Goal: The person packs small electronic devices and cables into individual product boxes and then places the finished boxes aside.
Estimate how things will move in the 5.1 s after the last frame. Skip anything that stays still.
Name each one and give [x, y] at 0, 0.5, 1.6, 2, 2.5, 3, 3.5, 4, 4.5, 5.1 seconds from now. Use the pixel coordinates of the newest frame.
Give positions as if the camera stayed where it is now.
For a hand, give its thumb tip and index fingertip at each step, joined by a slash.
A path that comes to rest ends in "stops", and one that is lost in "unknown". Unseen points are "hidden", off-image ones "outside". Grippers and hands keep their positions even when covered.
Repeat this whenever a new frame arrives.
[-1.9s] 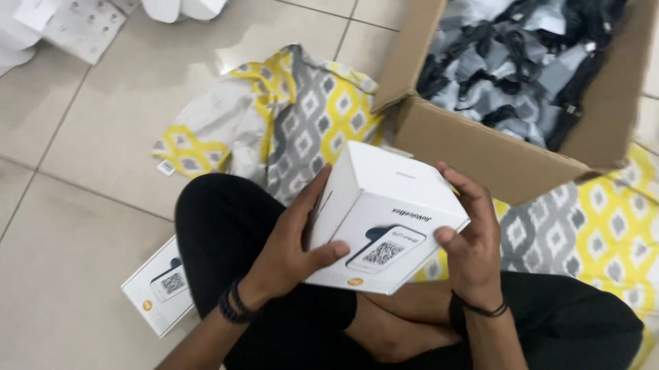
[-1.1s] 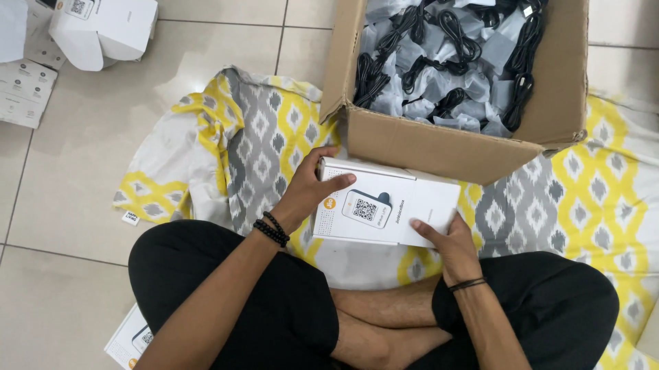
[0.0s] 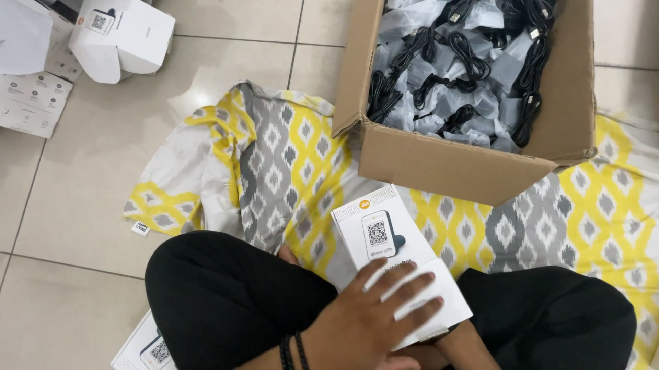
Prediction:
white JioVoiceBox product box: [396, 262] [392, 234] [369, 215] [368, 220] [366, 214] stops
white cardboard insert: hidden hidden [382, 232] [487, 219] [481, 233] stops
power adapter in translucent wrap: hidden hidden hidden hidden hidden [505, 118] [592, 125] [601, 129] [568, 134] [397, 248]
coiled black USB cable: [468, 58] [468, 58] [468, 58] [468, 58] [468, 58] [468, 58] [468, 58] [485, 53] [403, 232] hidden
left hand: [415, 356]/[435, 298] [381, 274]/[386, 244] [351, 226]/[353, 198] [388, 230]/[388, 204] [487, 122]/[489, 119] [483, 114]/[490, 101] [580, 88]/[577, 109] [469, 65]/[474, 61] [386, 248]/[404, 223] [401, 239]/[403, 230]
right hand: [396, 297]/[388, 275] [379, 279]/[371, 256] [384, 261]/[376, 235] [498, 251]/[513, 217] [555, 144]/[558, 140] [569, 140]/[569, 136] [577, 138]/[596, 128] [589, 149]/[637, 127] [542, 167]/[608, 138] [405, 277]/[420, 239]

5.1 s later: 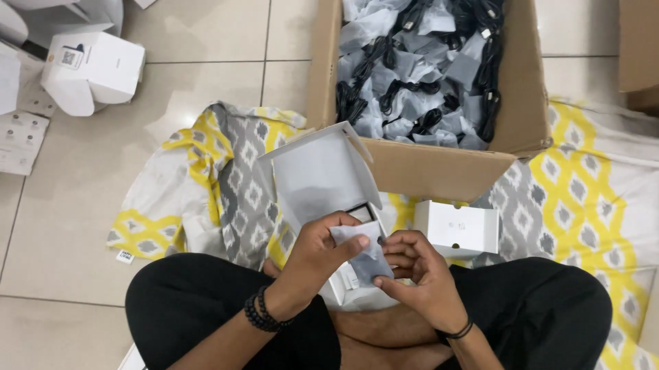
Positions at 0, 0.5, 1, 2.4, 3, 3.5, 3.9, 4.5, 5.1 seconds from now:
white cardboard insert: [457, 229] [457, 229] [457, 229] [457, 229] [442, 237] [346, 243] [344, 237] [334, 222] [334, 229]
power adapter in translucent wrap: [364, 254] [347, 253] [346, 265] [336, 230] [343, 230] hidden hidden hidden hidden
left hand: [366, 245]/[369, 236] [350, 253]/[351, 237] [328, 252]/[327, 251] [341, 260]/[343, 246] [432, 297]/[402, 243] [337, 304]/[313, 256] [336, 288]/[316, 253] [361, 285]/[337, 253] [260, 213]/[286, 199]
right hand: [380, 281]/[390, 242] [365, 272]/[369, 231] [354, 265]/[356, 253] [374, 257]/[376, 233] [484, 261]/[484, 235] [385, 253]/[383, 229] [370, 251]/[377, 226] [379, 265]/[378, 224] [417, 187]/[382, 175]

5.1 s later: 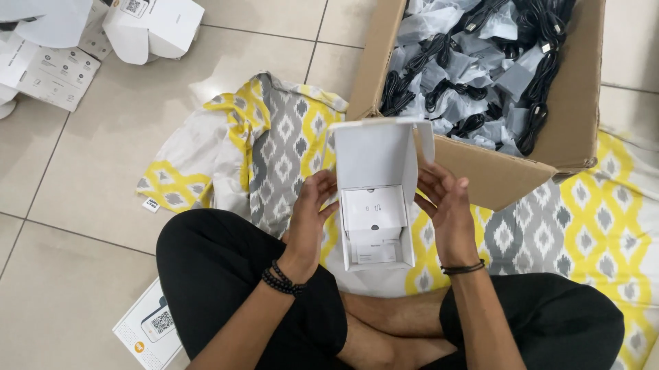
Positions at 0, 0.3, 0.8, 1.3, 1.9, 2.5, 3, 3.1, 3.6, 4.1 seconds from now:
white JioVoiceBox product box: [376, 200] [380, 234] [378, 239] [378, 233] [399, 230] [398, 230] [452, 250] [533, 266] outside outside
left hand: [307, 182]/[328, 174] [312, 204]/[333, 202] [348, 221]/[341, 207] [359, 219]/[343, 201] [351, 248]/[351, 224] [360, 244]/[351, 218] [420, 274]/[405, 224] [484, 300]/[469, 240] outside [512, 366]/[531, 332]
right hand: [469, 181]/[427, 166] [458, 202]/[415, 197] [424, 219]/[411, 212] [412, 224]/[412, 211] [471, 253]/[443, 222] [450, 246]/[436, 232] [471, 277]/[493, 235] [540, 304]/[580, 259] outside [594, 334]/[611, 330]

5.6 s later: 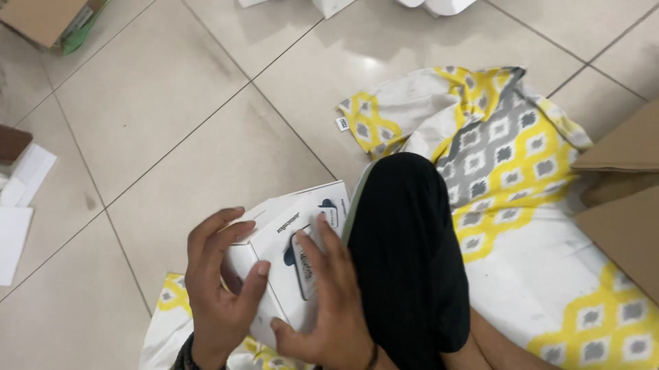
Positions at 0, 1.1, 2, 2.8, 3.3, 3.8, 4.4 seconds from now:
white JioVoiceBox product box: [283, 277] [570, 270] [576, 290] [563, 316] [607, 291] [611, 284] [609, 271]
white cardboard insert: hidden hidden hidden hidden [587, 299] [571, 289] [586, 300]
left hand: [266, 263]/[249, 226] [549, 255]/[514, 237] [525, 261]/[516, 265] [576, 321]/[570, 302] outside [601, 253]/[605, 218] [577, 222]/[582, 186]
right hand: [278, 321]/[305, 237] [589, 306]/[651, 292] [642, 331]/outside [525, 355]/[538, 347] [553, 334]/[565, 323] [568, 310]/[596, 279] [598, 331]/[628, 321]

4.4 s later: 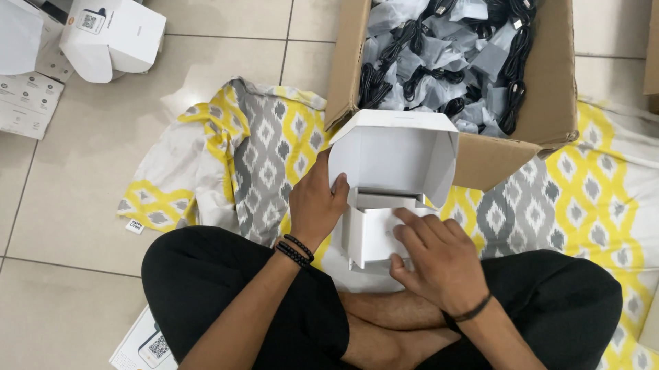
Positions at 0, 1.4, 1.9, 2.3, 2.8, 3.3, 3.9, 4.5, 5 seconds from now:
white JioVoiceBox product box: [389, 195] [413, 198] [413, 198] [413, 198] [413, 198] [413, 198] [413, 198] [408, 199] [382, 201]
white cardboard insert: [383, 234] [479, 208] stops
coiled black USB cable: [454, 107] [478, 92] [541, 108] [569, 105] [574, 138] [385, 210] stops
power adapter in translucent wrap: [490, 60] [490, 60] [497, 60] [502, 60] [529, 31] [358, 211] [384, 244] [389, 250] [384, 231]
left hand: [344, 176]/[329, 146] [454, 100]/[463, 100] [553, 92]/[544, 86] [478, 73]/[511, 57] [514, 64]/[521, 13] [354, 234]/[350, 201] [381, 244]/[378, 217] [356, 241]/[360, 228] [373, 261]/[351, 262]
right hand: [399, 255]/[406, 235] [531, 110]/[532, 106] [525, 106]/[544, 94] [562, 94]/[560, 104] [567, 146]/[574, 131] [386, 238]/[388, 218] [384, 276]/[380, 255] [395, 258]/[392, 255] [389, 231]/[391, 235]

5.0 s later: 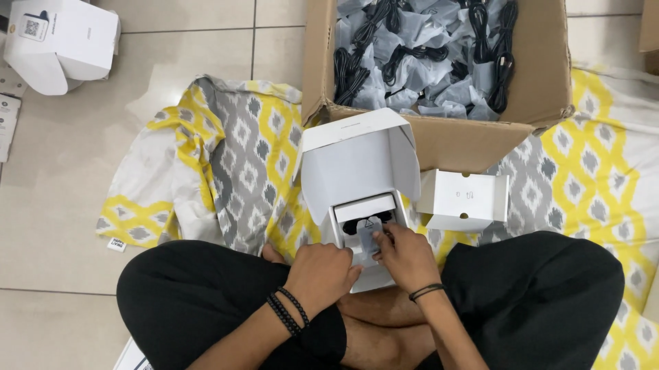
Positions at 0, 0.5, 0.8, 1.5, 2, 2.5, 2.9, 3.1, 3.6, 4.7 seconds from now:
white cardboard insert: [463, 199] [463, 199] [463, 199] [463, 199] [463, 199] [463, 199] [463, 199] [463, 199] [478, 202] [369, 227]
power adapter in translucent wrap: [370, 234] [367, 229] [370, 227] [378, 227] [376, 223] [370, 220] [370, 221] [370, 224] [377, 224] hidden
left hand: [361, 269]/[339, 271] [356, 275]/[340, 272] [357, 275]/[342, 271] [357, 273]/[344, 272] [358, 273]/[344, 271] [356, 270]/[344, 270] [357, 270]/[346, 259] [371, 266]/[360, 258] [467, 236]/[439, 195] [359, 263]/[340, 227]
right hand: [375, 234]/[379, 236] [375, 225]/[377, 223] [378, 223]/[381, 222] [386, 227]/[390, 222] [382, 230]/[390, 218] [382, 234]/[382, 216] [380, 233]/[383, 221] [383, 243]/[387, 219] [501, 218]/[522, 199] [396, 251]/[406, 216]

